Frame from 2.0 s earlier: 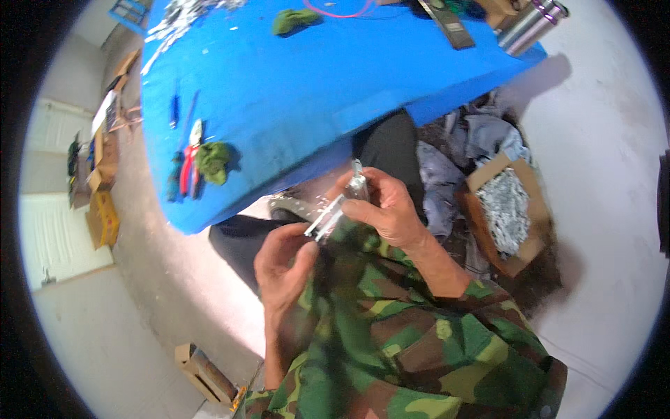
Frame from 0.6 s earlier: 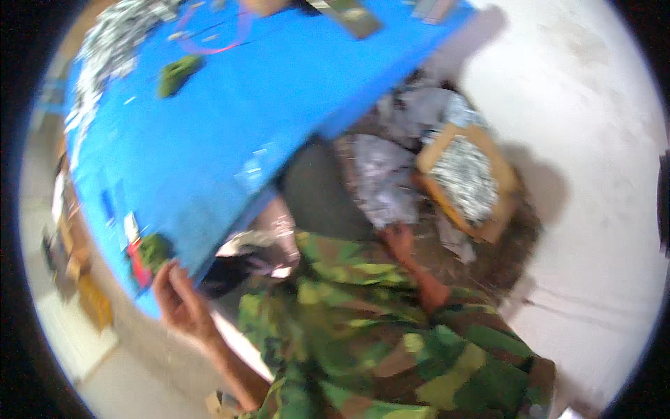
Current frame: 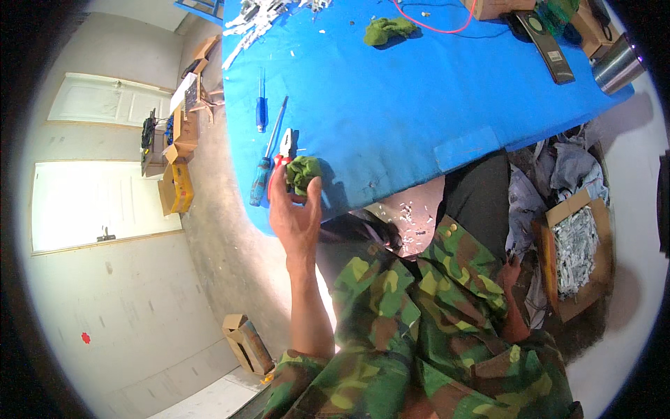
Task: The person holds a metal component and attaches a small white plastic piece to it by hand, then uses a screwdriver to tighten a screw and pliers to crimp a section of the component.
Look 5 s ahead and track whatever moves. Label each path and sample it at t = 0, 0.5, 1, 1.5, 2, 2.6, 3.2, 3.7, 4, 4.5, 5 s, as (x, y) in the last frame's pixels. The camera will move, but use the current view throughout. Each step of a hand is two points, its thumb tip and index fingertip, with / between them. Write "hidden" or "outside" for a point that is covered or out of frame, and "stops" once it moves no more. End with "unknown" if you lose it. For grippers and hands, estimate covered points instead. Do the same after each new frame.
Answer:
metal component with white plastic: hidden hidden hidden hidden hidden (463, 194) (398, 209) (398, 208) (396, 208) (387, 205) (376, 204)
teal-handled screwdriver: (263, 171) (263, 171) (263, 171) (263, 171) (266, 170) (265, 222) (335, 245) (342, 257) (337, 268) (332, 272) (328, 274)
crumpled green cloth: (303, 174) (262, 99) (279, 100) stops
left hand: (311, 181)/(284, 167) (259, 104)/(253, 103) (257, 113)/(246, 112) (257, 189)/(244, 186) (261, 184)/(255, 181) (256, 248)/(265, 238) (314, 275)/(325, 257) (327, 284)/(331, 268) (322, 293)/(323, 278) (326, 298)/(315, 281) (324, 300)/(313, 279)
right hand: (502, 256)/(511, 253) (502, 255)/(508, 252) (501, 259)/(508, 257) (503, 260)/(511, 256) (513, 252)/(521, 247) (459, 208)/(456, 189) (400, 216)/(393, 203) (401, 211)/(392, 201) (399, 212)/(391, 203) (389, 217)/(385, 206) (377, 217)/(378, 207)

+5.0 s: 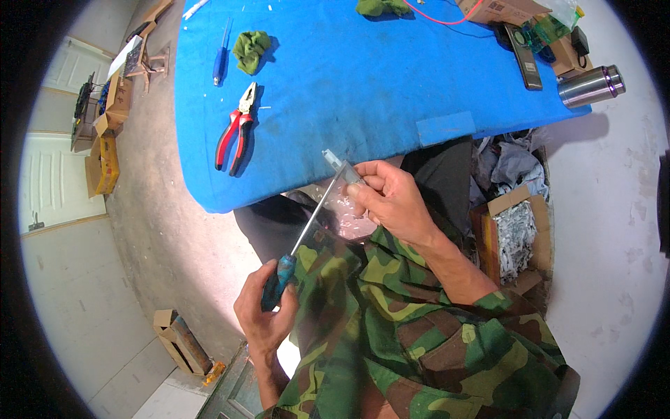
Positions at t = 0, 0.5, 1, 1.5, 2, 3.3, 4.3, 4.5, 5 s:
teal-handled screwdriver: (291, 256) (287, 253) (283, 250) (277, 245) (278, 241) (277, 240) (280, 246) stops
left hand: (286, 286)/(273, 262) (283, 282)/(270, 261) (275, 279)/(268, 258) (268, 273)/(260, 252) (264, 269)/(264, 243) (265, 269)/(262, 244) (269, 275)/(264, 249) stops
right hand: (352, 188)/(348, 179) (355, 186)/(359, 201) (358, 185)/(363, 195) (359, 185)/(363, 192) (361, 185)/(367, 189) stops

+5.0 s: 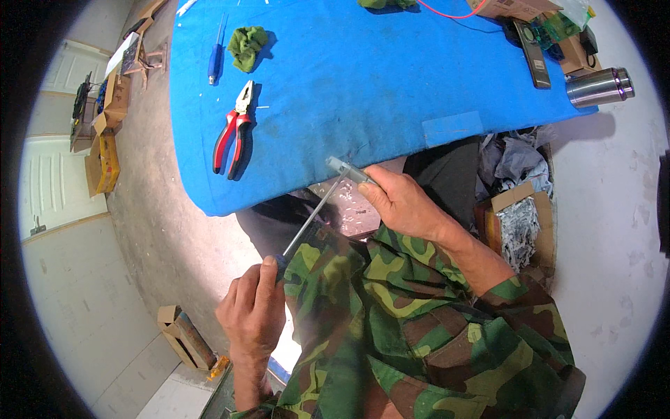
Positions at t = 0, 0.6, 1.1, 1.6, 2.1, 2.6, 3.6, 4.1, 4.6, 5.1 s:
left hand: (273, 280)/(270, 258) (259, 276)/(258, 258) (283, 286)/(270, 263) (283, 282)/(276, 259) (271, 289)/(271, 257) (278, 286)/(272, 256) (281, 276)/(278, 258) (275, 277)/(267, 255) (270, 280)/(263, 254) (277, 271)/(272, 257)
right hand: (362, 188)/(369, 188) (359, 191)/(373, 184) (355, 195)/(360, 194) (355, 190)/(361, 191) (351, 194)/(363, 187) (349, 190)/(364, 185) stops

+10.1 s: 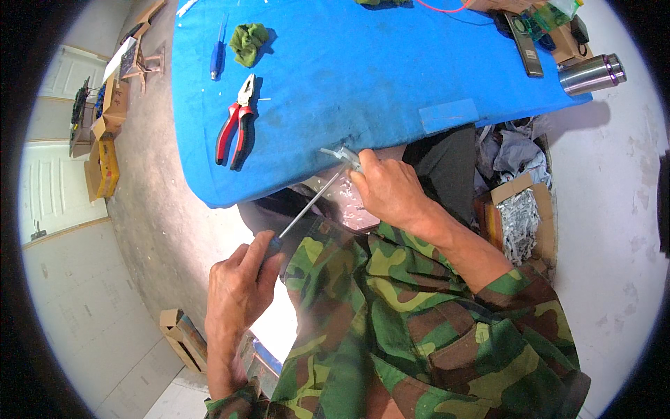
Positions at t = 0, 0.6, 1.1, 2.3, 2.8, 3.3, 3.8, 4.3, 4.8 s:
metal component with white plastic: (350, 158) (350, 158) (353, 157) (355, 158) (355, 157) (359, 163) (360, 169) (386, 172) (403, 155)
teal-handled screwdriver: (280, 237) (282, 237) (282, 233) (285, 229) (290, 223) (307, 218) (318, 218) (300, 246) (325, 253)
left hand: (275, 258)/(271, 237) (280, 251)/(276, 240) (280, 253)/(274, 233) (283, 245)/(277, 228) (292, 235)/(287, 223) (310, 224)/(301, 223) (323, 221)/(312, 221) (305, 252)/(295, 248) (334, 267)/(321, 257)
right hand: (352, 175)/(367, 171) (352, 176)/(368, 172) (357, 172)/(371, 168) (357, 172)/(373, 168) (355, 173)/(369, 171) (354, 179)/(358, 182) (351, 186)/(356, 195) (399, 160)/(368, 174) (411, 155)/(398, 147)

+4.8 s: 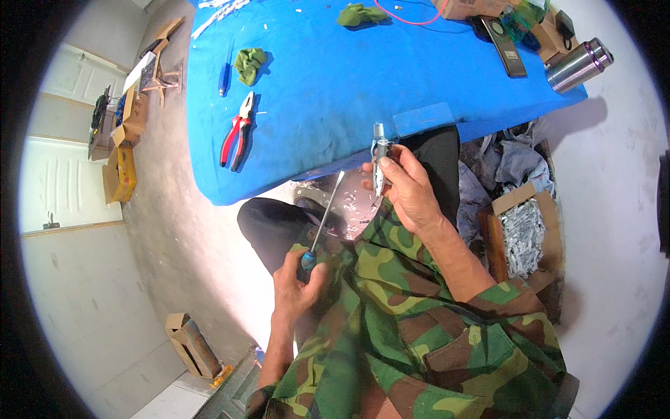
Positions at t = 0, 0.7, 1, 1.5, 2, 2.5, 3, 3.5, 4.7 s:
metal component with white plastic: (379, 157) (372, 161) (362, 160) (358, 166) (351, 163) (345, 160) (344, 159) (352, 154) (341, 163)
teal-handled screwdriver: (312, 250) (319, 251) (314, 248) (313, 247) (306, 246) (305, 243) (277, 229) (274, 205) (300, 233)
left hand: (320, 263)/(308, 254) (325, 268)/(315, 252) (320, 264)/(310, 248) (318, 266)/(306, 247) (308, 268)/(296, 244) (308, 270)/(294, 242) (272, 260)/(265, 228) (264, 233)/(263, 203) (299, 267)/(292, 233)
right hand: (385, 156)/(375, 151) (372, 165)/(374, 154) (362, 166)/(366, 156) (356, 170)/(359, 161) (357, 161)/(354, 165) (348, 159)/(347, 165) (346, 164)/(347, 159) (356, 155)/(354, 160) (351, 175)/(349, 169)

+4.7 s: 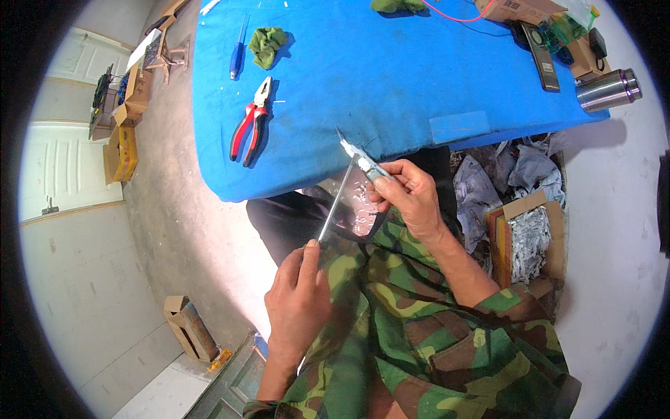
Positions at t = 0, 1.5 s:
left hand: (316, 274)/(312, 241) (328, 266)/(321, 249)
right hand: (378, 180)/(375, 171) (356, 185)/(363, 190)

